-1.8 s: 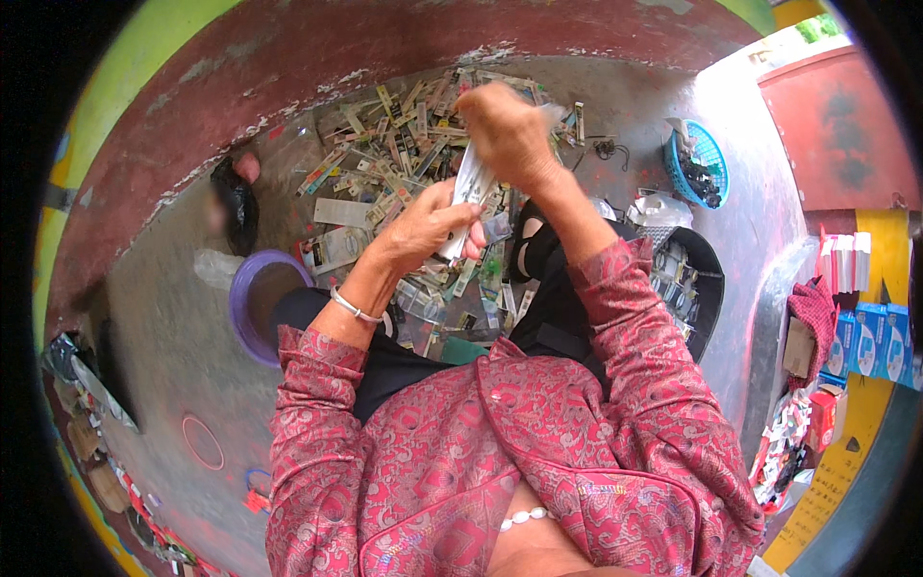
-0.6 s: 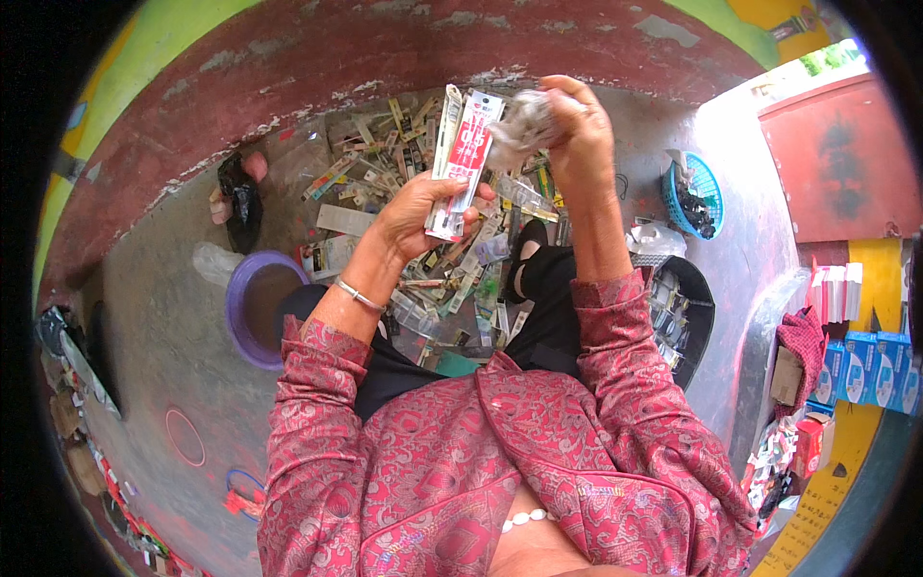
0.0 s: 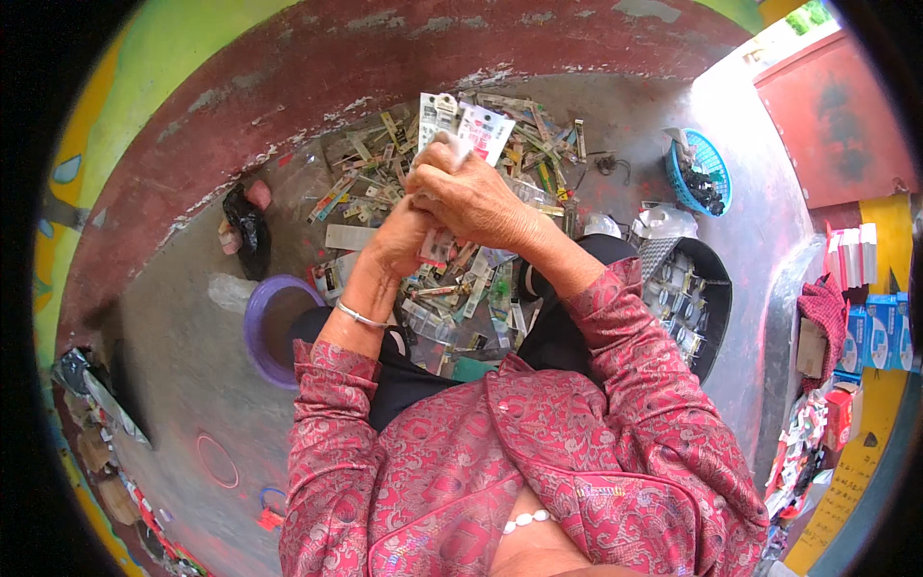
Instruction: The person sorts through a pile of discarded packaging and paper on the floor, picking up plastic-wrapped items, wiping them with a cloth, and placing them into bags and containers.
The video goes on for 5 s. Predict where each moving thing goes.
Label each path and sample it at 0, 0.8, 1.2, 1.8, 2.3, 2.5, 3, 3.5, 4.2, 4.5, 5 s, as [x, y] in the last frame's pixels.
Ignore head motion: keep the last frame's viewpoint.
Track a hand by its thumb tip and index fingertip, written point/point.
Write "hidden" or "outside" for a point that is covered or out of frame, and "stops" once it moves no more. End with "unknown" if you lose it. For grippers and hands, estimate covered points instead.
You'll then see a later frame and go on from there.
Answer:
bundle of pen refill packets: [453, 166] [456, 190] [451, 188] [451, 175] [456, 182] [448, 152] [449, 173] [451, 182] [456, 165] [458, 163] [446, 157]
grayish-white wiping cloth: [451, 149] [469, 153] [450, 149] [526, 96] [469, 130] [439, 184] [573, 70] [545, 110] [511, 163] [517, 169] [555, 108]
left hand: [457, 203]/[464, 187] [469, 209]/[484, 193] [468, 207]/[477, 192] [459, 201]/[472, 185] [465, 204]/[475, 187] [453, 202]/[460, 185] [460, 208]/[471, 186] [470, 218]/[476, 198] [465, 203]/[472, 177] [459, 191]/[471, 172] [465, 196]/[466, 178]
right hand: [428, 185]/[423, 168] [471, 107]/[477, 99] [465, 168]/[454, 139] [544, 81]/[532, 76] [464, 140]/[468, 117] [449, 187]/[440, 169] [542, 79]/[551, 65] [475, 141]/[467, 131] [475, 133]/[471, 133] [486, 133]/[481, 126] [532, 79]/[537, 90]

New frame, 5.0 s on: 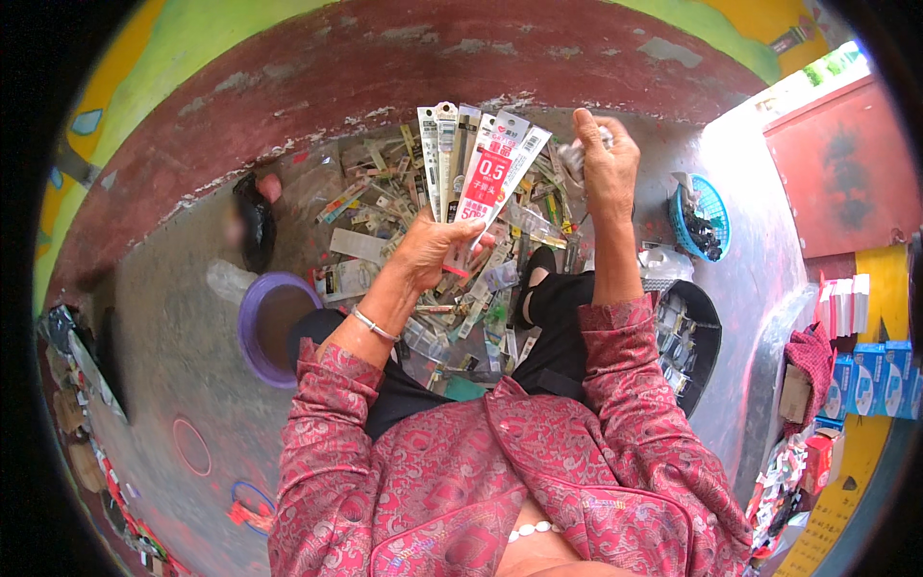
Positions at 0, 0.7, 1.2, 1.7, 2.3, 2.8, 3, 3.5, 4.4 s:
bundle of pen refill packets: [470, 182] [465, 188] [460, 183] [470, 173] [489, 199] [448, 240] [430, 222] [408, 211] [403, 185]
grayish-white wiping cloth: [580, 149] [619, 126] [528, 128] [513, 218] [516, 243] [485, 265] [511, 247] [501, 282] [423, 207]
left hand: [485, 222]/[486, 204] [481, 221]/[484, 199] [479, 218]/[480, 193] [480, 219]/[482, 198] [480, 238]/[485, 206] [454, 182]/[470, 176] [406, 161]/[419, 158] [383, 149]/[405, 128] [393, 148]/[404, 144]
right hand: [562, 119]/[565, 129] [642, 98]/[637, 101] [550, 119]/[554, 117] [486, 162]/[482, 166] [471, 197]/[482, 193] [434, 237]/[434, 204] [459, 206]/[456, 200] [440, 248]/[447, 258] [432, 189]/[442, 181]

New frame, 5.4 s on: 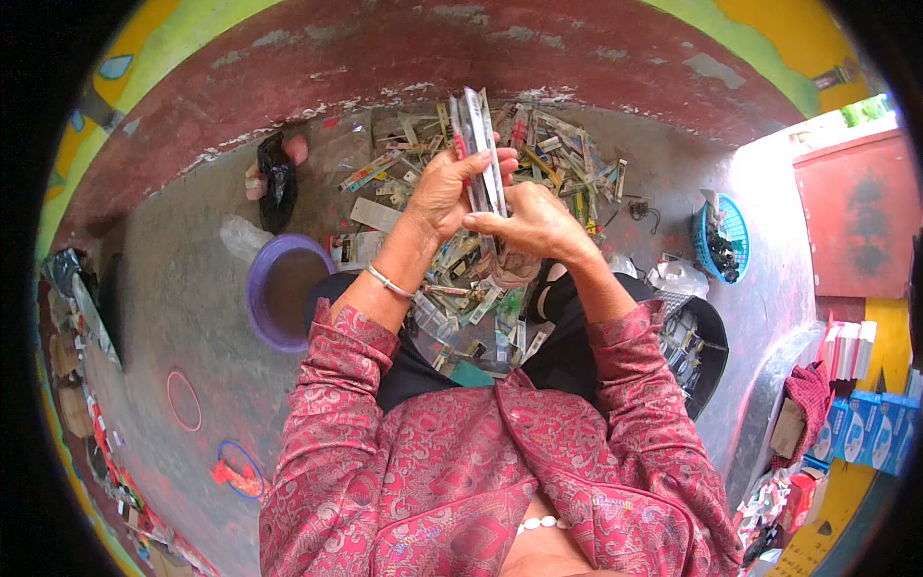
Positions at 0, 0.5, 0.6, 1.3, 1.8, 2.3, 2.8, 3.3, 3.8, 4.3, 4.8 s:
bundle of pen refill packets: [480, 166] [475, 173] [473, 177] [474, 177] [471, 184] [485, 179] [483, 184] [485, 190] [464, 187] [478, 194] [481, 203]
grayish-white wiping cloth: [515, 265] [525, 267] [528, 266] [522, 258] [538, 242] [534, 247] [539, 256] [536, 259] [495, 228] [547, 147] [562, 154]
left hand: [489, 149]/[498, 135] [484, 153]/[501, 137] [492, 161]/[496, 147] [497, 163]/[500, 148] [494, 160]/[498, 162] [497, 167]/[518, 155] [497, 175]/[509, 147] [506, 165]/[513, 160] [474, 151]/[491, 153] [498, 171]/[507, 168] [505, 186]/[519, 177]
right hand: [481, 218]/[500, 214] [492, 204]/[506, 224] [487, 211]/[512, 220] [493, 201]/[512, 215] [511, 191]/[528, 209] [522, 195]/[526, 198] [526, 197]/[534, 199] [509, 209]/[519, 206] [483, 167]/[496, 161] [552, 136]/[554, 132] [579, 120]/[573, 130]

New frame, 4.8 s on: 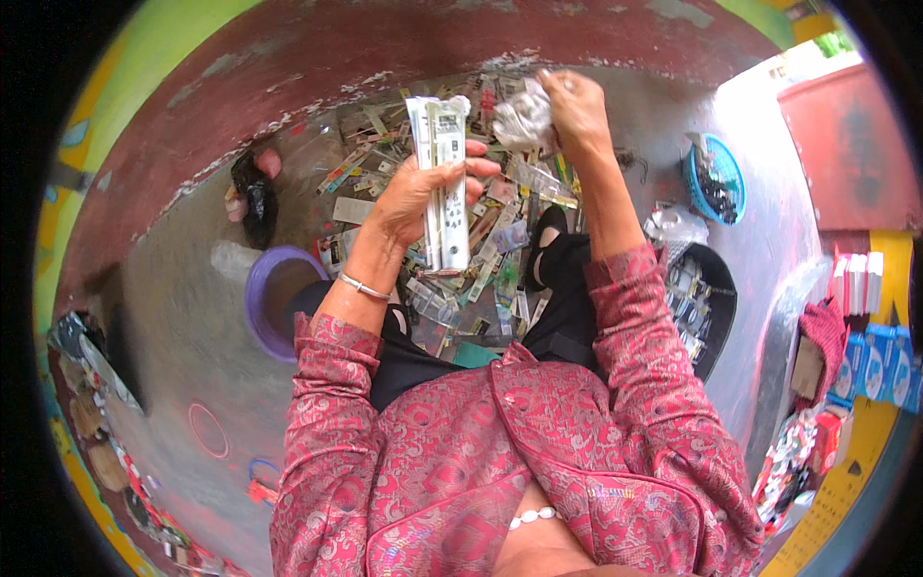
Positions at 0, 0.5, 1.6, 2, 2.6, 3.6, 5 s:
bundle of pen refill packets: [443, 183] [432, 164] [467, 171] [483, 186] [466, 176] [429, 147] [420, 152]
grayish-white wiping cloth: [524, 117] [491, 249] [571, 91] [488, 80] [548, 100] hidden [489, 234]
left hand: [464, 161]/[479, 148] [433, 134]/[461, 116] [486, 185]/[500, 153] [499, 204]/[507, 180] [486, 194]/[495, 166] [461, 148]/[466, 148] [428, 135]/[445, 131]
right hand: [534, 79]/[530, 90] [439, 208]/[449, 220] [585, 57]/[581, 63] [494, 85]/[505, 85] [560, 56]/[562, 61] [450, 203]/[478, 209] [436, 201]/[458, 201]

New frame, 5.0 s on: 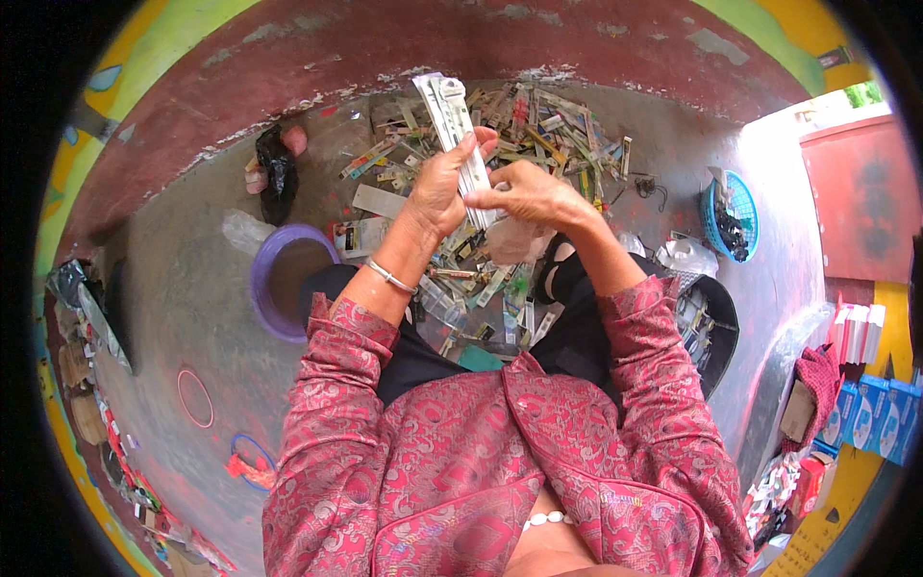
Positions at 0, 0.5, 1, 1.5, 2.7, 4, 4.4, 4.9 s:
bundle of pen refill packets: [460, 150] [471, 156] [459, 171] [438, 155] [454, 166] [450, 152] [465, 137] [453, 128]
grayish-white wiping cloth: [516, 239] [520, 249] [526, 256] hidden [542, 221] [531, 229] [506, 246] [563, 187]
left hand: [470, 135]/[486, 133] [482, 141]/[497, 149] [467, 114]/[472, 121] [432, 114]/[445, 120] [441, 111]/[450, 118] [425, 95]/[440, 100] [448, 99]/[479, 88] [476, 137]/[479, 145]
right hand: [471, 200]/[489, 204] [489, 213]/[495, 217] [482, 217]/[495, 229] [471, 187]/[486, 191] [503, 163]/[514, 185] [482, 187]/[497, 205] [472, 211]/[477, 222] [518, 152]/[531, 163]

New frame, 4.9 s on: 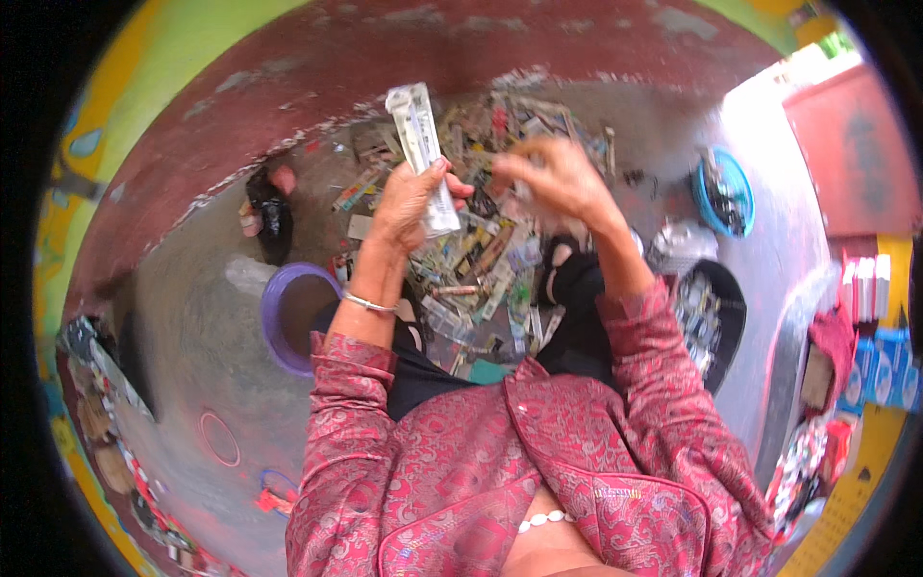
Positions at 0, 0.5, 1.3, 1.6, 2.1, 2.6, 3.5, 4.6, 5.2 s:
bundle of pen refill packets: [424, 159] [408, 160] [461, 194] [492, 193] [607, 216] [630, 252] [712, 283] [674, 268] [712, 269]
grayish-white wiping cloth: [541, 199] [556, 91] [477, 184] [489, 189] stops
clear plastic bag of packets: [627, 247] [627, 247] [627, 247] [627, 247] [630, 258] [634, 259] [644, 260] [638, 248] [634, 256]
left hand: [448, 164]/[452, 171] [417, 163]/[426, 165] [463, 194]/[465, 201] [498, 200]/[495, 206] [609, 228]/[603, 234] [626, 261]/[621, 267] [631, 261]/[641, 263] [628, 233]/[638, 229] [614, 235]/[628, 234]
right hand: [489, 174]/[507, 179] [553, 49]/[546, 57] [491, 190]/[488, 168] [593, 219]/[607, 223] [606, 281]/[614, 270] [631, 271]/[643, 257] [723, 278]/[707, 281] [667, 243]/[659, 244] [718, 263]/[708, 258]

